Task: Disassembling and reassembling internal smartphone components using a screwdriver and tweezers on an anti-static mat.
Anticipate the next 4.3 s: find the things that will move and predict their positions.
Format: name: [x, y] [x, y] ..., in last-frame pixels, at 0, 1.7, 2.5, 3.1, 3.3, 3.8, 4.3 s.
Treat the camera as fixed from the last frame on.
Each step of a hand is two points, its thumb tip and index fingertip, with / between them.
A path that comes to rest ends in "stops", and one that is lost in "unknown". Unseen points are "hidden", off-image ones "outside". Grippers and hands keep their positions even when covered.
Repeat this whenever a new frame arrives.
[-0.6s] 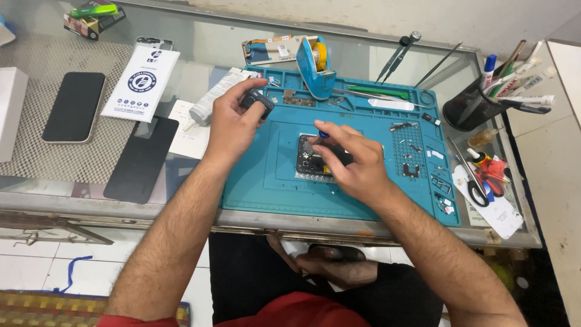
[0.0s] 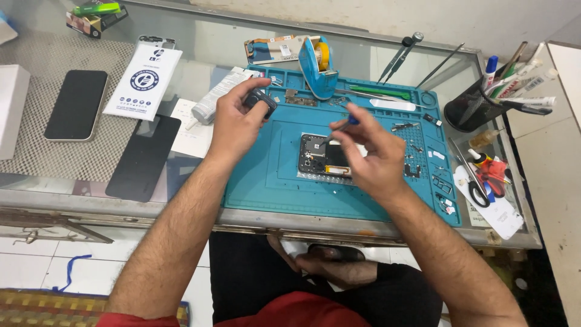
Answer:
small black camera lens cover: [260, 102] [280, 108] [312, 131] [314, 154] [313, 158] [311, 160] [309, 162]
blue-capped precision screwdriver: [341, 128] [374, 90] stops
left hand: [264, 106]/[271, 81] [281, 120]/[283, 90] [310, 146]/[315, 115] [305, 159]/[312, 131] [303, 164]/[310, 144] [303, 168]/[307, 151] [302, 165]/[308, 150]

